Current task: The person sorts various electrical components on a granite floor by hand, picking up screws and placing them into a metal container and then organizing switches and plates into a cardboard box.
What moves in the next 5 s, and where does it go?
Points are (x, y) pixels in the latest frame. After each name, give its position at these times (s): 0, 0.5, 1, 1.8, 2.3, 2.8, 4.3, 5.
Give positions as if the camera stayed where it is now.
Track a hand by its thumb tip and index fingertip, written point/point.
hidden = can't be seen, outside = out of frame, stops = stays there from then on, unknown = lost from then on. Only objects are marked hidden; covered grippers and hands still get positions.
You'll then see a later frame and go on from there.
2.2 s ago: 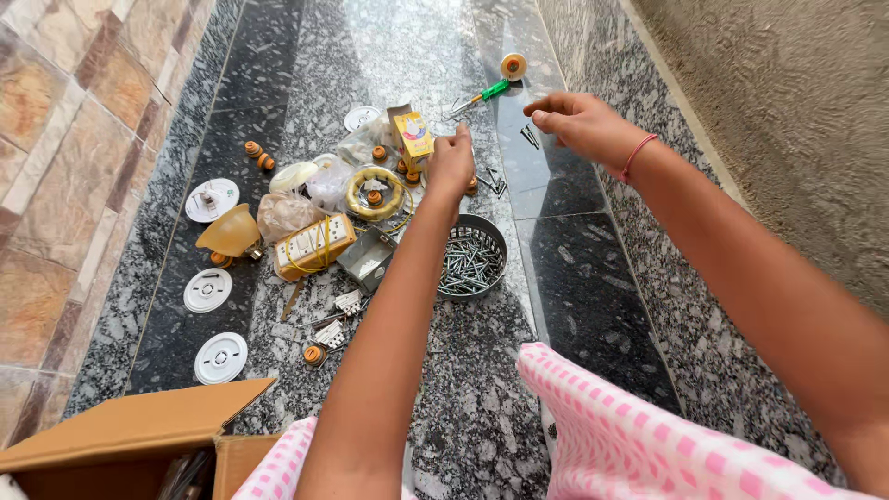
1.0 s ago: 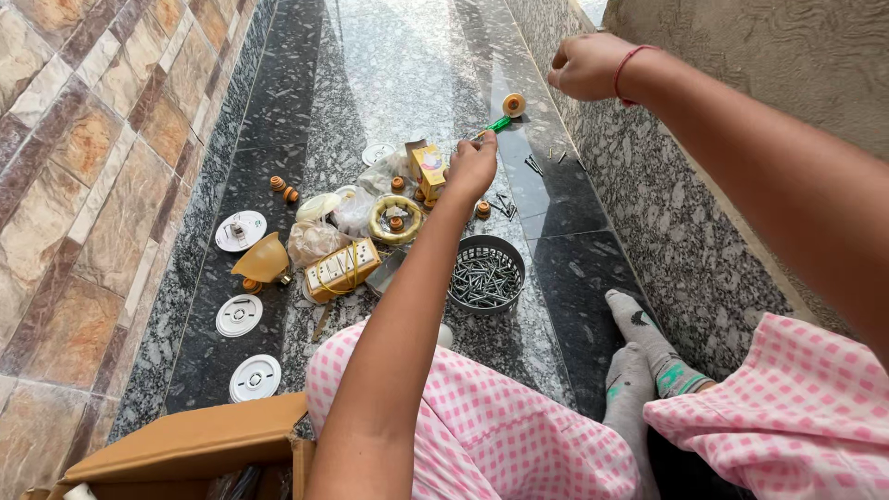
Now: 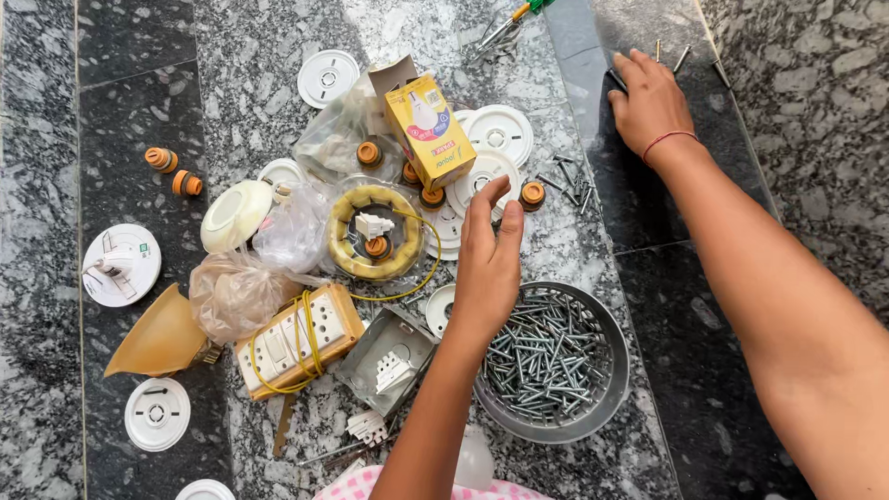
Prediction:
bunch of dark screws: (617, 81) (591, 112) (580, 225) hidden hidden hidden hidden hidden
left hand: (513, 204)/(501, 179) (520, 165)/(508, 151) (518, 182)/(509, 165) (531, 192)/(525, 169) (532, 194)/(529, 171) (541, 207)/(540, 185) (532, 205)/(532, 184) (539, 206)/(542, 182)
right hand: (613, 91)/(620, 58) (608, 113)/(599, 103) (580, 220)/(581, 187) (586, 163)/(605, 152) (595, 191)/(611, 178) (567, 252)/(588, 236) (569, 164)/(576, 153) (580, 241)/(585, 227)

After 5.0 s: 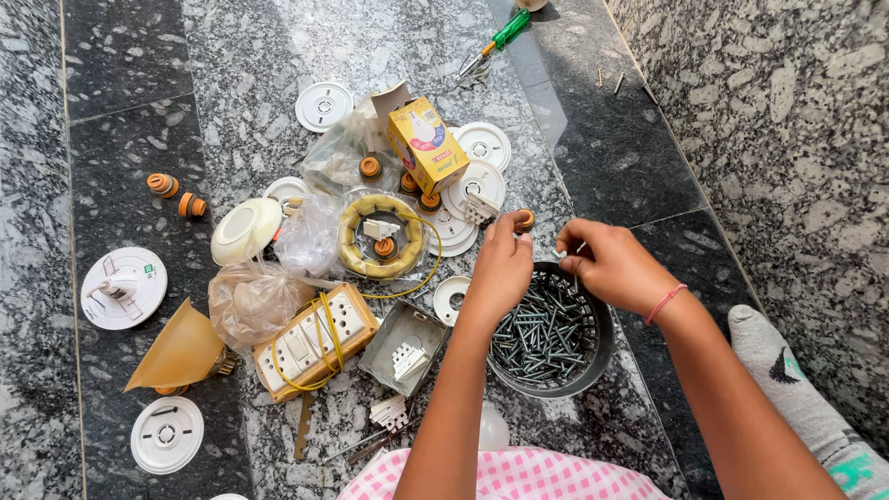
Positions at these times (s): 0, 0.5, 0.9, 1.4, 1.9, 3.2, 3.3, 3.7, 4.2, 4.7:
round metal container of screws: (549, 331) (549, 331) (549, 331) (549, 331) (549, 331) (553, 333) (557, 328) (555, 286) (562, 307) (562, 307)
square grey metal box: (404, 349) (404, 349) (404, 349) (404, 349) (404, 349) (390, 372) (383, 377) (431, 407) (391, 431) (391, 431)
few loose screws: (618, 83) (618, 83) (618, 83) (575, 54) (561, 108) hidden hidden hidden hidden hidden
left hand: (525, 235)/(524, 214) (521, 221)/(521, 202) (503, 200)/(502, 188) (493, 207)/(491, 194) (488, 207)/(486, 191) (466, 345)/(450, 303) (443, 335)/(435, 296) (463, 371)/(422, 343) (384, 325)/(381, 321) (431, 315)/(437, 312)
right hand: (563, 263)/(565, 250) (585, 138)/(596, 128) (602, 101)/(617, 87) (572, 82)/(578, 73) (564, 135)/(575, 125) (581, 339)/(579, 299) (586, 328)/(581, 290) (576, 270)/(575, 240) (428, 318)/(428, 305) (452, 284)/(456, 276)

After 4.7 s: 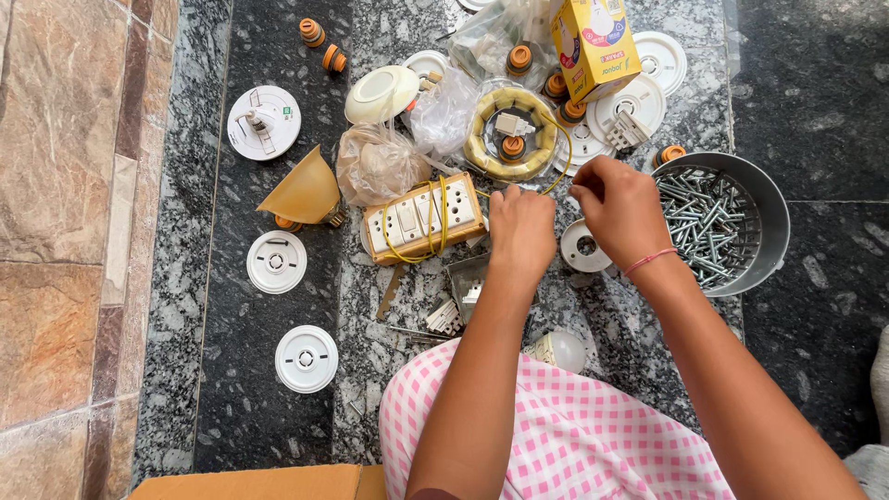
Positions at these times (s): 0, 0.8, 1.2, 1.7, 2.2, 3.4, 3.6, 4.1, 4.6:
wooden switchboard with yellow wire: (424, 218) (424, 218) (405, 220) (406, 221) (400, 229) (408, 231) stops
handful of silver screws: hidden hidden hidden hidden hidden (477, 144) (469, 166) (413, 183) (474, 166)
left hand: (536, 220)/(543, 220) (660, 212)/(654, 188) (481, 185)/(477, 184) (484, 193)/(478, 190) (497, 205)/(464, 192) (476, 151)/(485, 135) (447, 153)/(471, 147) (381, 179)/(404, 158) (417, 157)/(466, 138)
right hand: (576, 188)/(583, 182) (699, 220)/(702, 213) (559, 192)/(566, 188) (526, 201)/(536, 194) (523, 198)/(536, 188) (538, 197)/(549, 192) (498, 166)/(502, 161) (478, 185)/(478, 174) (512, 147)/(518, 141)

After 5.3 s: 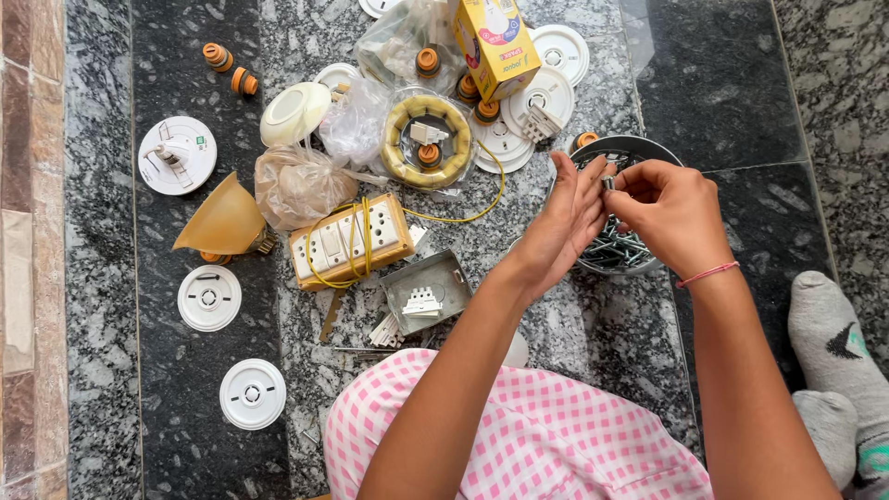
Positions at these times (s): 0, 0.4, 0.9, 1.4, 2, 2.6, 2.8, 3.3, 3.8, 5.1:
wooden switchboard with yellow wire: (350, 240) (350, 240) (344, 249) (340, 246) (316, 248) (302, 276) (302, 276) (324, 277) (351, 261) (327, 279)
left hand: (552, 156)/(598, 160) (547, 143)/(571, 154) (378, 200)/(371, 184) (391, 210)/(388, 203) (395, 213)/(394, 197) (528, 219)/(528, 184) (403, 219)/(373, 178) (334, 255)/(309, 266) (349, 262)/(303, 261) (387, 372)/(386, 357)
right hand: (614, 193)/(615, 186) (618, 193)/(624, 183) (407, 199)/(402, 194) (418, 209)/(436, 203) (434, 212)/(442, 207) (621, 212)/(636, 205) (525, 226)/(535, 215) (386, 268)/(393, 201) (441, 297)/(455, 255) (456, 369)/(451, 350)

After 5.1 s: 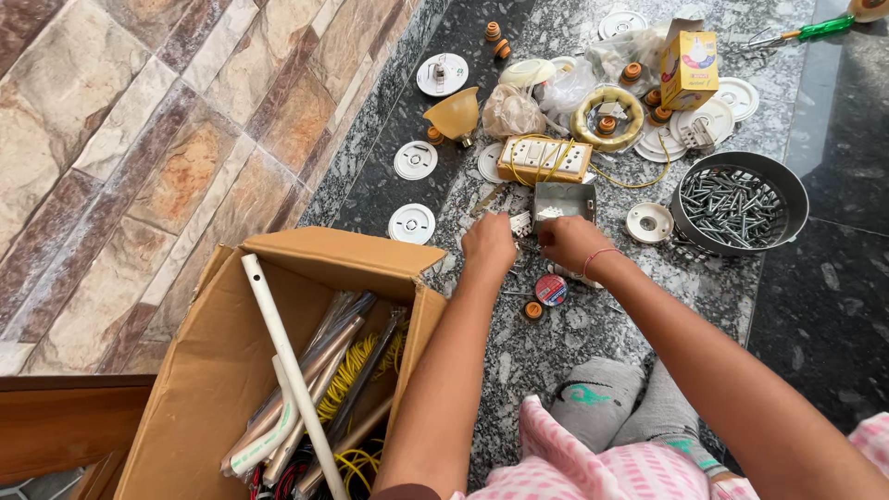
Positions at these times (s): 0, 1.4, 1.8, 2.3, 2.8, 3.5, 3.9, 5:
tape roll with red label: (550, 289) (550, 289) (513, 271) (477, 236) (529, 257) (552, 280) stops
left hand: (500, 234)/(502, 230) (486, 252)/(484, 243) (515, 279)/(495, 255) (493, 252)/(466, 234) (540, 276)/(519, 251) (478, 282)/(484, 282) (532, 246)/(524, 243) (483, 256)/(464, 236)
right hand: (542, 254)/(543, 243) (560, 270)/(568, 251) (560, 288)/(562, 283) (525, 276)/(528, 262) (547, 258)/(551, 253) (555, 253)/(554, 244) (539, 238)/(534, 240) (568, 212)/(559, 206)

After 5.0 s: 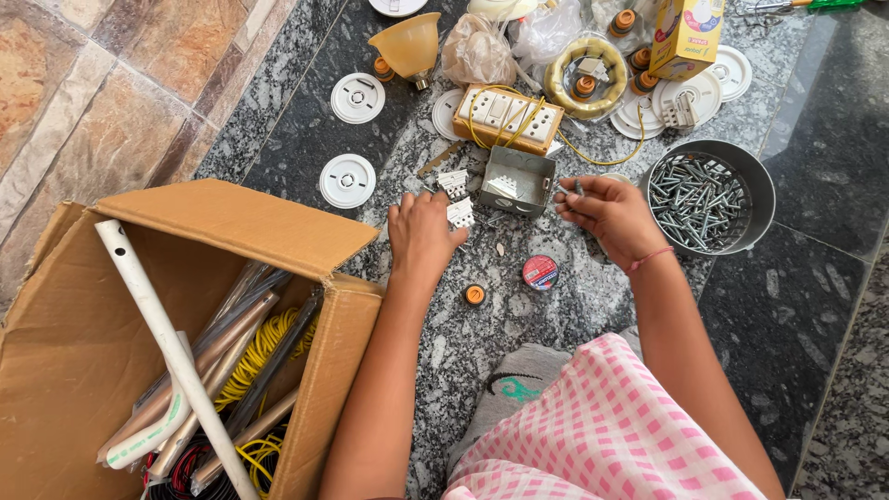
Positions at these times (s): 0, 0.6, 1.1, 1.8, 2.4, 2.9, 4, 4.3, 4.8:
square grey metal box: (517, 181) (517, 181) (517, 181) (508, 183) (554, 189) stops
small white switch module: (460, 212) (598, 221) (583, 208) (534, 203) stops
left hand: (463, 235)/(443, 207) (590, 243)/(573, 213) (571, 234)/(557, 197) (440, 235)/(440, 220) (429, 239)/(440, 223) (406, 249)/(403, 230) (428, 209)/(450, 219) (432, 215)/(420, 213) (435, 237)/(420, 238)
right hand: (575, 197)/(565, 186) (677, 206)/(670, 201) (561, 211)/(563, 201) (535, 224)/(540, 173) (560, 224)/(569, 174) (466, 257)/(478, 236) (469, 211)/(480, 209) (513, 183)/(512, 179) (502, 198)/(501, 191)

